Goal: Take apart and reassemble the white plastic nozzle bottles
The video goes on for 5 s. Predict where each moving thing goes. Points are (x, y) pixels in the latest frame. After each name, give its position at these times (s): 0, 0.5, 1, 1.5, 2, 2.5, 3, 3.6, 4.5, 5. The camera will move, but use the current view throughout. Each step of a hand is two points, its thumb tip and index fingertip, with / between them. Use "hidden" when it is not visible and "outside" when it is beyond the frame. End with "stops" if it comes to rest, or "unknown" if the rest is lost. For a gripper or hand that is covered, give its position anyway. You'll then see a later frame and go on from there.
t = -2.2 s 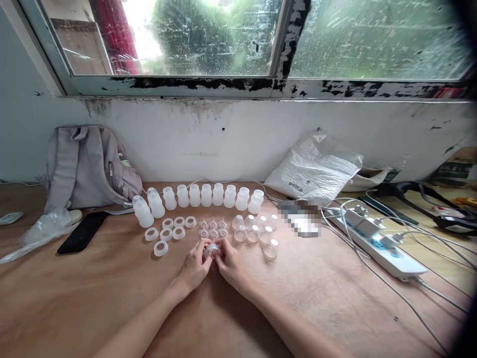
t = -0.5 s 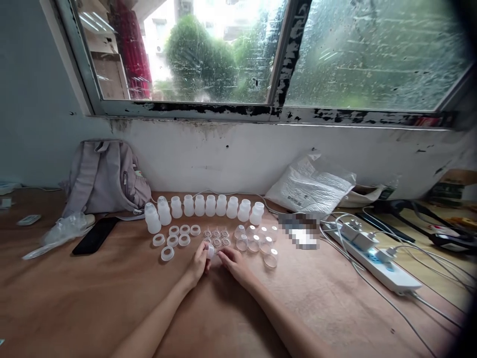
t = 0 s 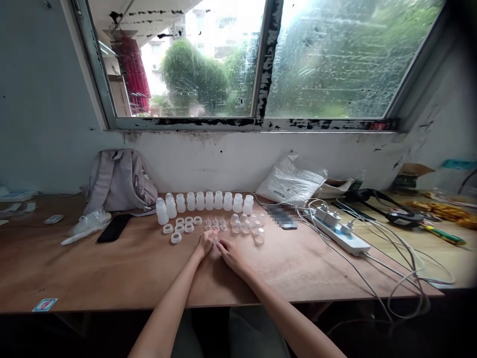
white plastic bottle: (181, 204) (181, 204) (181, 204) (181, 204) (187, 208) (195, 213) (208, 244) (213, 246) (210, 250) (211, 252)
white screw ring: (213, 241) (217, 246) (218, 246) (223, 242) (222, 237) (222, 237) (224, 233) (223, 236) stops
clear silicone nozzle: (216, 242) (221, 247) (223, 245) (228, 241) (227, 237) (227, 236) (229, 231) (228, 235) stops
left hand: (216, 230)/(218, 236) (221, 240)/(219, 235) (218, 235)/(219, 240) (192, 212)/(191, 209) unknown
right hand: (218, 243)/(221, 252) (222, 248)/(225, 257) (224, 244)/(225, 249) (229, 235)/(233, 244) (227, 231)/(232, 239) (228, 229)/(232, 237) (231, 228)/(231, 231) (230, 233)/(231, 233) (230, 229)/(232, 233) (229, 233)/(236, 241)

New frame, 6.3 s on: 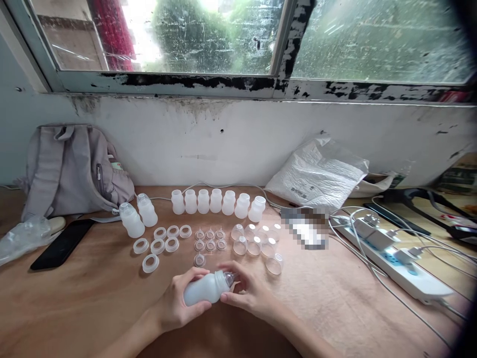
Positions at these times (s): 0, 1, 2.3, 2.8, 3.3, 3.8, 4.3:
white plastic bottle: (201, 290) (202, 288) (201, 291) (201, 294) (200, 287) (184, 294) (180, 307)
white screw ring: (221, 282) (219, 278) (218, 282) (217, 285) (213, 275) (189, 273) (181, 280)
clear silicone nozzle: (229, 278) (227, 275) (226, 278) (226, 283) (220, 271) (192, 263) (179, 272)
clear dome cap: (274, 265) (274, 263) (228, 279) (227, 283) (221, 269) (191, 264) (181, 267)
left hand: (208, 305)/(209, 277) (203, 296)/(208, 274) (201, 300)/(208, 278) (202, 303)/(209, 282) (200, 294)/(202, 263) (192, 299)/(188, 263) (186, 270)/(185, 251)
right hand: (223, 296)/(219, 272) (274, 257)/(275, 251) (233, 279)/(233, 278) (232, 282)/(233, 280) (223, 266)/(222, 266) (195, 273)/(192, 252) (223, 249)/(220, 245)

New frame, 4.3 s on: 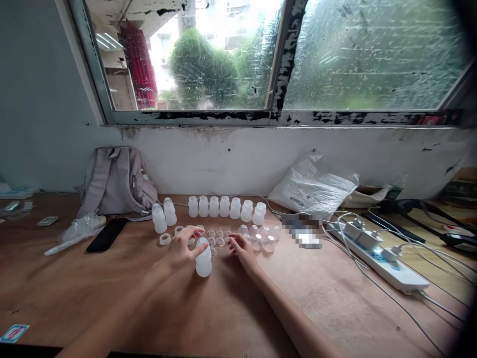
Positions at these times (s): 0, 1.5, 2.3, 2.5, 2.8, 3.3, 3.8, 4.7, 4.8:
white plastic bottle: (203, 263) (183, 209) (185, 204) stops
white screw ring: (203, 250) hidden (181, 200) stops
clear silicone nozzle: (202, 243) hidden (181, 195) stops
clear dome cap: (202, 243) hidden (181, 196) stops
white screw ring: (189, 239) (189, 239) (218, 237) (225, 242) (222, 242) (225, 243) (225, 244) (226, 249) (226, 249)
clear silicone nozzle: (212, 253) (212, 253) (228, 239) (228, 242) (223, 242) (225, 242) (225, 243) (227, 249) (227, 249)
left hand: (206, 244)/(204, 234) (187, 197)/(185, 193) (220, 231)/(219, 230) (222, 236)/(224, 234) (219, 235)/(220, 232) (219, 234)/(225, 234) (228, 241)/(227, 237) (225, 243)/(228, 244) (226, 243)/(229, 242)

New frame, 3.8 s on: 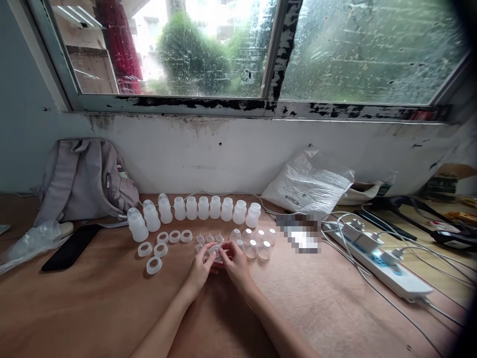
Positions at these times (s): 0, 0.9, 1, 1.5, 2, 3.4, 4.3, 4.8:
left hand: (218, 252)/(217, 245) (215, 254)/(218, 254) (215, 254)/(219, 251) (216, 256)/(218, 243) (220, 262)/(223, 246) (206, 247)/(214, 249) (181, 214)/(178, 204) (183, 208)/(181, 208)

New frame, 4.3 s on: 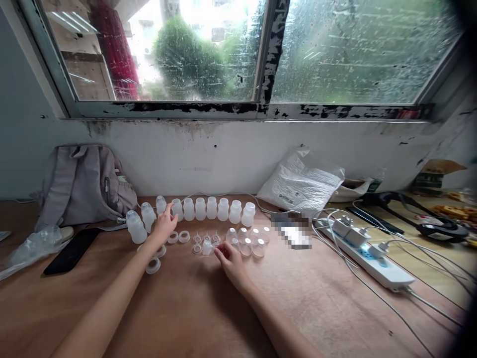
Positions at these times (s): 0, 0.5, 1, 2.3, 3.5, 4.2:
white plastic bottle: (177, 210) (179, 215) (189, 255) (196, 256) (197, 261) (203, 268)
white screw ring: (207, 248) (207, 250) (213, 244) (212, 248) (214, 255) (215, 254)
left hand: (178, 216)/(175, 205) (180, 210)/(178, 209) (194, 252)/(189, 242) (202, 261)/(200, 247) (203, 266)/(202, 253) (207, 261)/(210, 261)
right hand: (216, 248)/(218, 254) (216, 249)/(216, 253) (221, 243)/(222, 247) (223, 243)/(222, 244) (221, 243)/(230, 256) (216, 252)/(213, 241)

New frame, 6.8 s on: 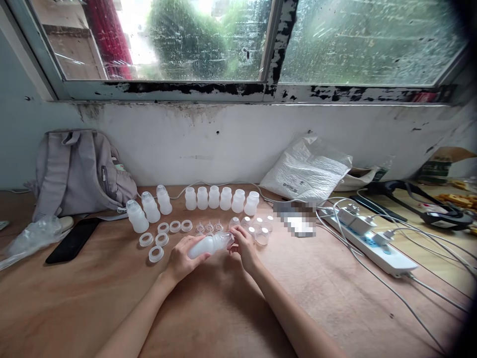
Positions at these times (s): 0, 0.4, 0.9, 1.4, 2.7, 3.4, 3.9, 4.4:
white plastic bottle: (200, 249) (207, 260) (209, 263) (212, 259) (201, 227) (178, 200) stops
white screw ring: (217, 242) (224, 256) (227, 260) (228, 254) (197, 211) (177, 193) stops
clear silicone nozzle: (224, 239) (233, 256) (236, 258) (236, 252) (196, 204) (176, 187) stops
clear dome cap: (230, 238) (235, 256) (237, 258) (237, 251) (196, 204) (176, 187) stops
left hand: (207, 254)/(206, 237) (213, 269)/(213, 248) (216, 271)/(214, 252) (218, 265)/(216, 244) (201, 206)/(199, 202) (181, 187)/(176, 185) (179, 187)/(177, 183) (179, 186)/(176, 177)
right hand: (231, 229)/(230, 234) (229, 231)/(224, 244) (224, 237)/(221, 245) (231, 226)/(227, 238) (235, 228)/(233, 228) (231, 233)/(229, 231) (230, 234)/(228, 232) (227, 238)/(225, 233)

